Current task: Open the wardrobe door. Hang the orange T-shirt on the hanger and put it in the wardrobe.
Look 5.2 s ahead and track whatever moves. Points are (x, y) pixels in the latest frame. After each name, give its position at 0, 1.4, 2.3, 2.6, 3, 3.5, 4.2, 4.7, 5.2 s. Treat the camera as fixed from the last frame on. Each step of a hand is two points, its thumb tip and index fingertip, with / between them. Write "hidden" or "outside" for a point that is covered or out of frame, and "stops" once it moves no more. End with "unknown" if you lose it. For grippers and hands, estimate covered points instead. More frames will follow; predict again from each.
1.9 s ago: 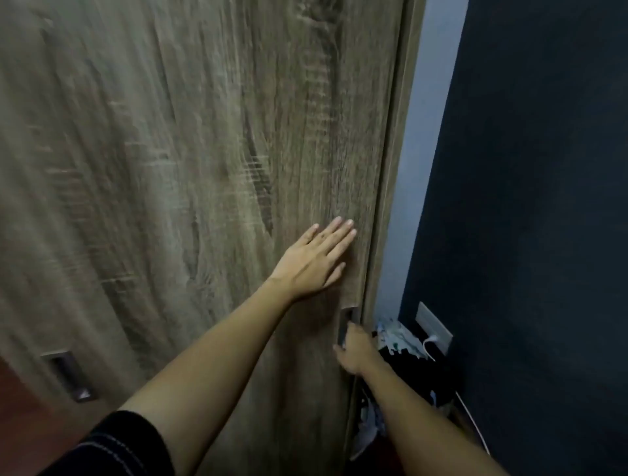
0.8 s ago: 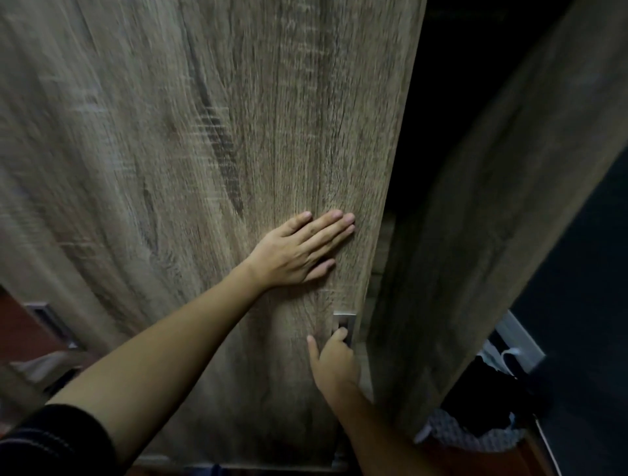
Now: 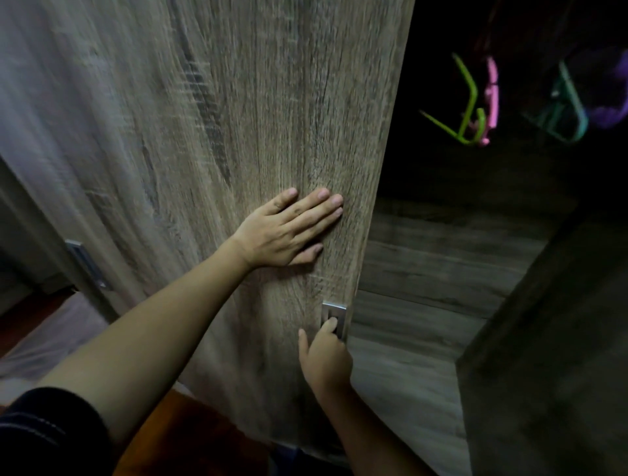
wooden sliding wardrobe door: (211, 196) (156, 105) stops
orange T-shirt: (191, 442) (139, 438) (265, 377) (352, 336) (411, 325) (441, 311) (425, 297) (500, 277) (471, 266)
lime green hanger: (463, 108) (463, 108) (463, 108) (463, 108) (463, 108) (463, 108) (463, 108) (466, 92) (448, 54)
left hand: (318, 236)/(336, 201) outside (296, 406)/(274, 380) (426, 360)/(374, 352) (537, 211)/(523, 218) (442, 252)/(474, 198) (506, 133)/(488, 118) (491, 55)/(447, 71) (449, 27)/(446, 41)
right hand: (302, 323)/(331, 312) (23, 430)/(47, 405) (326, 235)/(333, 242) (547, 269)/(564, 212) outside outside outside outside outside

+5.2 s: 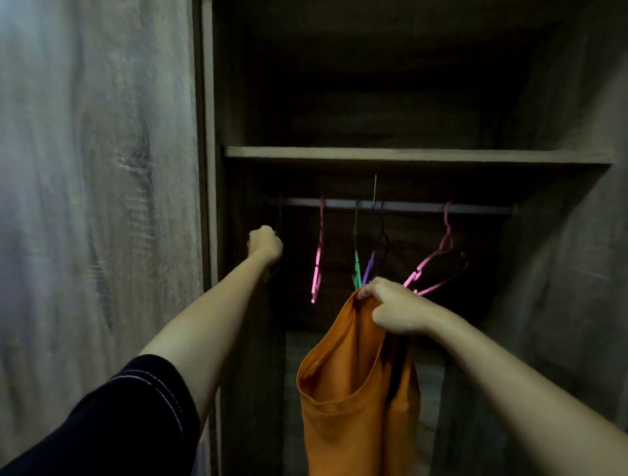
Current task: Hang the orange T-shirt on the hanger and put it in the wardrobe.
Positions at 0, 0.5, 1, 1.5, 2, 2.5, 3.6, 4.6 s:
orange T-shirt: (355, 393) (349, 433) outside (329, 466) outside outside outside outside
lime green hanger: (275, 250) (266, 249) (206, 347) (275, 386) (264, 356) (276, 324) (339, 352) (300, 328)
left hand: (274, 238)/(275, 244) (257, 282)/(252, 291) (114, 416)/(115, 404) (200, 427)/(208, 411) (192, 396)/(189, 375) outside/(275, 457) (237, 403)/(236, 387) (222, 346)/(220, 342)
right hand: (377, 310)/(351, 293) (363, 331)/(349, 301) (364, 353)/(353, 325) (319, 353)/(288, 331) (307, 311)/(322, 317) (327, 283)/(340, 292) (382, 337)/(386, 347) (364, 343)/(379, 347)

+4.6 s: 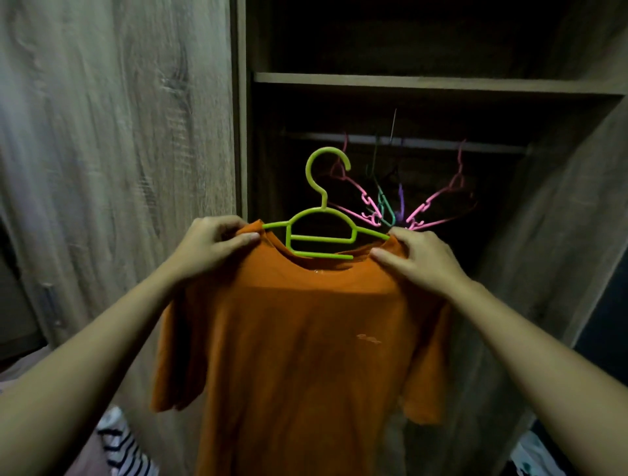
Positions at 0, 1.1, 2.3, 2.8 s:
orange T-shirt: (304, 348) (299, 326) (270, 302) (310, 258)
lime green hanger: (322, 231) (293, 202) (310, 181) (310, 150)
left hand: (261, 236)/(258, 236) (226, 205)/(232, 204) (283, 247)/(289, 229) (324, 203)/(323, 174)
right hand: (373, 246)/(385, 250) (404, 205)/(399, 192) (291, 195)/(293, 200) (306, 160)/(302, 164)

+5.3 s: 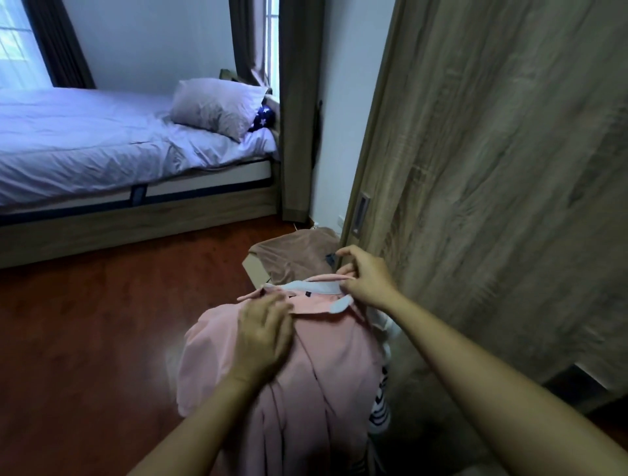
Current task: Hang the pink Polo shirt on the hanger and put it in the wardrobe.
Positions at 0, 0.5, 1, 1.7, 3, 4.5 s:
pink polo shirt: (289, 378) outside hidden hidden hidden hidden
left hand: (286, 310)/(290, 295) (389, 315)/(360, 289) outside unknown
right hand: (350, 284)/(338, 256) (476, 315)/(439, 319) outside unknown

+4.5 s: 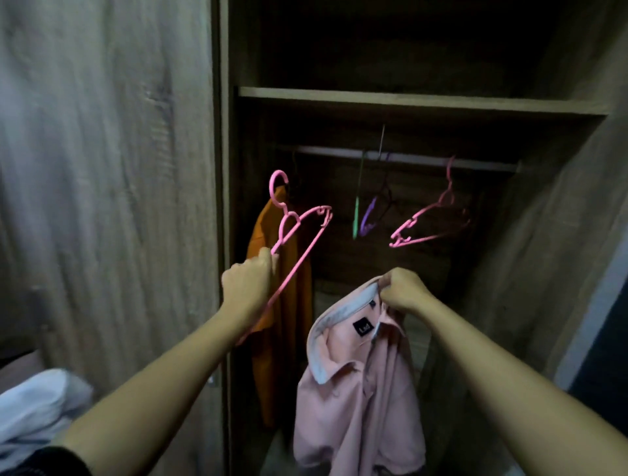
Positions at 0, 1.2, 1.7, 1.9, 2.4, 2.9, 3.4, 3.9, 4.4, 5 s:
pink polo shirt: (358, 393) (355, 407) (359, 384) (350, 388) (335, 389) (323, 377) (292, 356) (319, 354) (291, 349) (236, 331)
pink plastic hanger: (289, 240) (295, 289) (331, 259) (364, 263) (334, 269) (348, 256) (301, 227) (332, 229) (306, 228) (277, 215)
left hand: (275, 256)/(261, 263) (270, 326)/(259, 304) (256, 351)/(269, 311) (252, 338)/(271, 309) (286, 288)/(286, 268) (283, 274)/(257, 270) (234, 236)/(217, 248) (260, 238)/(248, 241) (242, 240)/(237, 243) (248, 249)/(230, 245)
right hand: (387, 297)/(378, 297) (315, 265)/(341, 264) (363, 241)/(378, 248) (389, 251)/(395, 253) (358, 262)/(377, 278) (371, 244)/(377, 260) (437, 271)/(438, 281) (383, 249)/(382, 252) (383, 245)/(381, 242) (254, 224)/(252, 229)

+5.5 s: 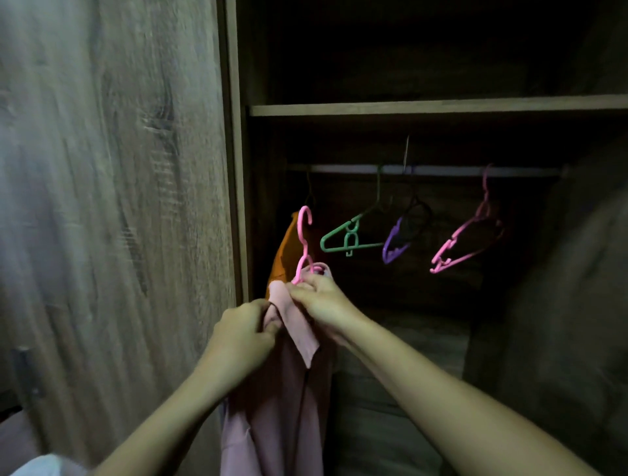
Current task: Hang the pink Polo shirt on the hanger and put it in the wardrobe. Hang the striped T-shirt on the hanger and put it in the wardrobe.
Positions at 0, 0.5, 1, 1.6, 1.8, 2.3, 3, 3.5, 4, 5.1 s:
pink polo shirt: (280, 388) (292, 353) (310, 346) (345, 299) (354, 304) (346, 315) (343, 343) stops
pink plastic hanger: (305, 270) (313, 246) (337, 241) (364, 165) (361, 174) (360, 193) (355, 199) hidden hidden hidden
dark green hanger: (355, 234) (336, 233) (378, 241) (408, 228) (425, 228) (422, 237) (397, 237) stops
black and white striped T-shirt: (44, 466) (44, 466) (44, 466) (44, 466) (44, 466) (44, 466) (44, 466) (44, 466) outside outside
left hand: (279, 314)/(278, 303) (293, 286)/(292, 285) (297, 286)/(304, 282) (350, 197)/(343, 198) (355, 204)/(349, 202) (357, 234)/(347, 225) (298, 265)/(285, 250) outside outside outside
right hand: (284, 285)/(285, 295) (324, 218)/(328, 219) (360, 229)/(371, 236) (394, 209)/(401, 231) (416, 213)/(416, 231) (416, 222)/(414, 240) (339, 269)/(339, 287) outside outside/(59, 441) (55, 456)/(43, 452)

